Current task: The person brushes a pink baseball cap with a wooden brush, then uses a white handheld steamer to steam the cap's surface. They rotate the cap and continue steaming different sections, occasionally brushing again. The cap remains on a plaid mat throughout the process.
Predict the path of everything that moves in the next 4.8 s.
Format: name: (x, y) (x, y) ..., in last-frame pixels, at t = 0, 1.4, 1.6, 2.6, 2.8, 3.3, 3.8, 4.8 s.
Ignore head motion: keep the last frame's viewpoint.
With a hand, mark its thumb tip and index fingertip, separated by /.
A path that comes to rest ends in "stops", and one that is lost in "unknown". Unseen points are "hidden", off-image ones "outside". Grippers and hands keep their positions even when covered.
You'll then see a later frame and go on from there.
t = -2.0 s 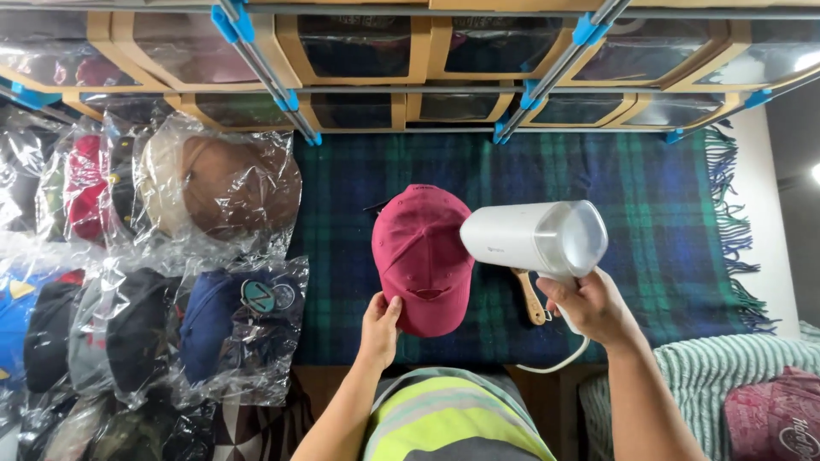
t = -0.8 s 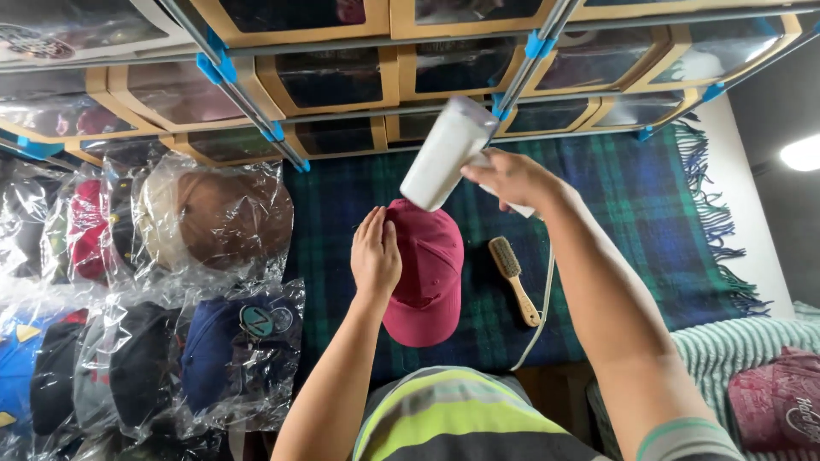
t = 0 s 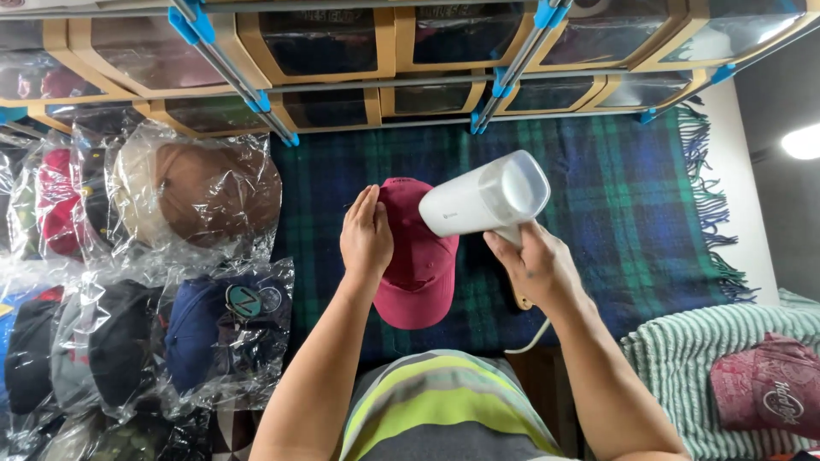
white handheld steamer: (487, 199) (453, 134) (469, 151) (516, 212) (477, 168) (486, 179) (483, 190) (516, 257)
right hand: (488, 238)/(504, 227) (473, 144)/(481, 144) (484, 156)/(487, 167) (527, 233)/(521, 236) (485, 183)/(504, 202) (504, 186)/(503, 198) (481, 224)/(508, 224) (515, 280)/(514, 292)

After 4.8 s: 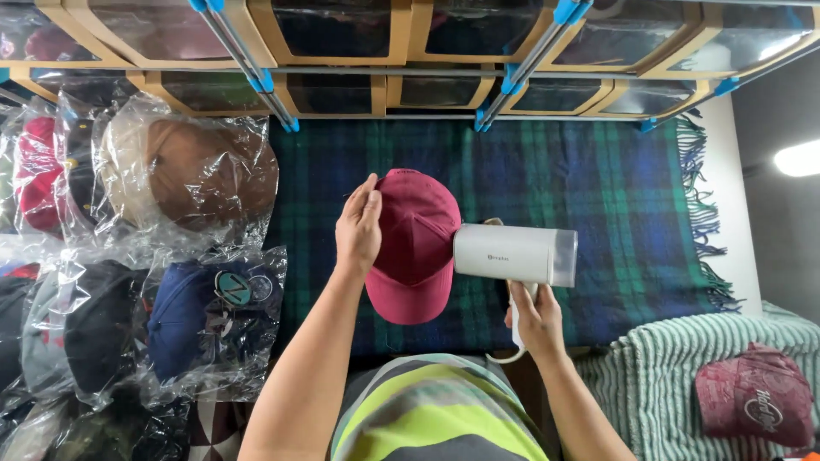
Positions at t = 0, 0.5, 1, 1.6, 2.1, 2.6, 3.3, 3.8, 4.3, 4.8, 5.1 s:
white handheld steamer: (516, 256) (503, 196) (498, 297) (474, 283) (491, 309) (435, 330) (344, 314) (480, 325) (482, 309) (486, 271) (489, 304)
left hand: (373, 192)/(371, 174) (363, 266)/(362, 251) (365, 276)/(375, 285) (366, 271)/(376, 281) (366, 272)/(377, 283) (366, 272)/(375, 281) (340, 273)/(367, 287) (370, 282)/(377, 282) stops
right hand: (515, 279)/(513, 292) (512, 210)/(505, 219) (480, 324)/(489, 321) (467, 313)/(483, 317) (482, 331)/(477, 325) (457, 367)/(462, 337) (376, 343)/(381, 303) (497, 352)/(503, 340) (469, 327)/(470, 320) (473, 294)/(480, 296) (481, 326)/(476, 319)

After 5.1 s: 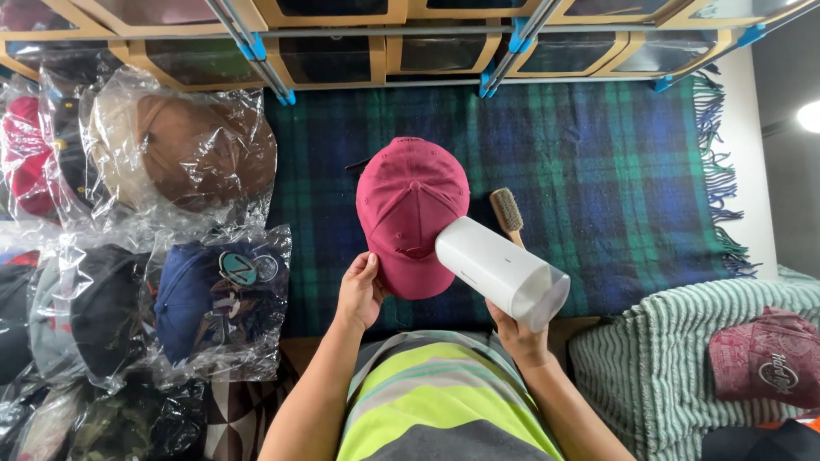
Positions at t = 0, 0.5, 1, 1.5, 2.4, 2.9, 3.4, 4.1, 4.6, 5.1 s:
white handheld steamer: (501, 274) (524, 147) (522, 220) (497, 118) (342, 94) (384, 131) (407, 113) (397, 117) (395, 72) (319, 122)
left hand: (373, 257)/(380, 257) (353, 222)/(338, 208) (383, 150)/(383, 138) (378, 146)/(382, 139) (382, 159)/(340, 108) (363, 182)/(349, 148) (376, 162)/(360, 136) (368, 165)/(350, 140) (380, 114)/(368, 98) (319, 161)/(304, 155)
right hand: (493, 296)/(488, 290) (523, 167)/(527, 171) (518, 249)/(522, 244) (506, 134)/(507, 147) (338, 221)/(368, 136) (409, 202)/(448, 156) (408, 204)/(453, 153) (406, 205)/(459, 156) (410, 207)/(460, 158) (407, 193)/(454, 154)

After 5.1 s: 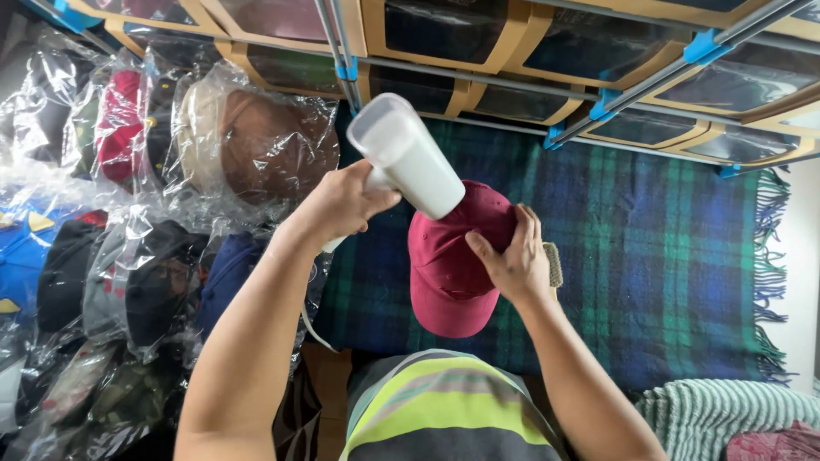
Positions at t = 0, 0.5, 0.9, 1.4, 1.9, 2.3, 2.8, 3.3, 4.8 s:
white handheld steamer: (404, 156) (360, 246) (391, 149) (383, 274) (437, 285) (405, 329) (447, 273) (385, 320) (476, 179)
left hand: (397, 195)/(380, 183) (363, 272)/(359, 272) (383, 178)/(374, 179) (396, 304)/(374, 318) (429, 309)/(408, 311) (388, 335)/(381, 325) (428, 313)/(415, 292) (397, 310)/(368, 295) (450, 222)/(422, 197)
right hand: (468, 237)/(519, 207) (483, 196)/(493, 176) (483, 194)/(491, 178) (486, 191)/(485, 176) (483, 189)/(481, 177) (486, 189)/(483, 177) (486, 192)/(484, 177) (486, 191)/(484, 178) (501, 192)/(491, 196)

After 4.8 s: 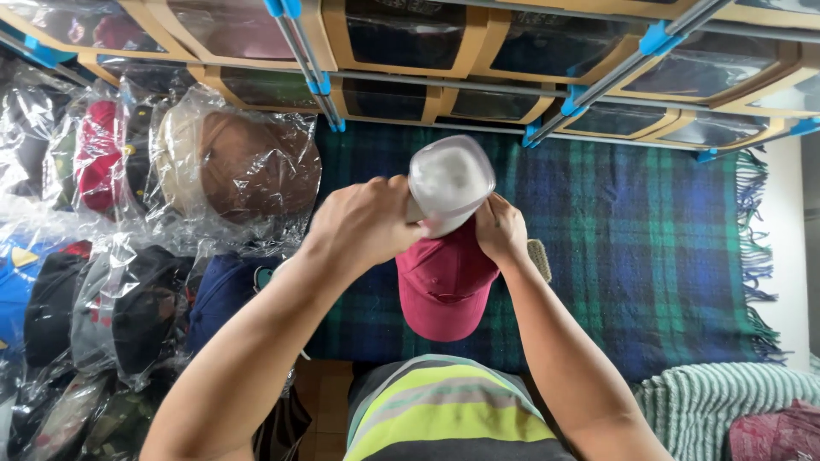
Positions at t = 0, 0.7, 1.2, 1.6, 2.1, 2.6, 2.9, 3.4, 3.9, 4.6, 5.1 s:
white handheld steamer: (450, 184) (346, 241) (382, 202) (406, 142) (361, 184) (344, 267) (376, 273) (570, 230) (542, 212) (514, 205) (527, 146)
left hand: (427, 228)/(400, 205) (351, 269)/(344, 263) (377, 240)/(355, 226) (391, 166)/(381, 167) (354, 211)/(354, 218) (347, 293)/(341, 300) (418, 321)/(416, 297) (415, 302)/(381, 282) (418, 296)/(417, 289) stops
right hand: (481, 196)/(473, 200) (481, 188)/(472, 183) (481, 188)/(474, 183) (481, 187)/(474, 183) (479, 188)/(472, 183) (493, 190)/(484, 184) (407, 371)/(410, 308) (550, 274)/(559, 302) (547, 253)/(557, 240) (530, 249)/(530, 221) (547, 161)/(545, 173)

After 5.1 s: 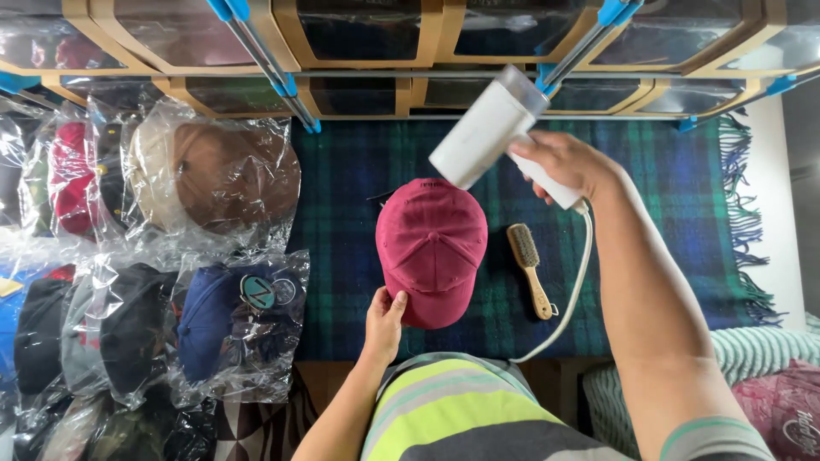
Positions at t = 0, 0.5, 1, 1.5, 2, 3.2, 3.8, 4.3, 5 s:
white handheld steamer: (492, 131) (553, 244) (536, 222) (530, 313) (527, 320) (359, 330) (534, 318) (491, 270) (522, 305)
left hand: (402, 291)/(401, 288) (400, 290)/(401, 285) (400, 289)/(400, 284) (401, 290)/(401, 286) (400, 292)/(402, 287) (378, 299)/(400, 300) (390, 296)/(398, 298) (391, 295)/(399, 296) (365, 269)/(354, 253)
right hand: (513, 144)/(514, 156) (566, 270)/(551, 268) (537, 257)/(545, 269) (531, 341)/(523, 345) (525, 354)/(535, 371) (396, 359)/(396, 342) (532, 351)/(542, 344) (487, 310)/(497, 303) (516, 340)/(518, 333)

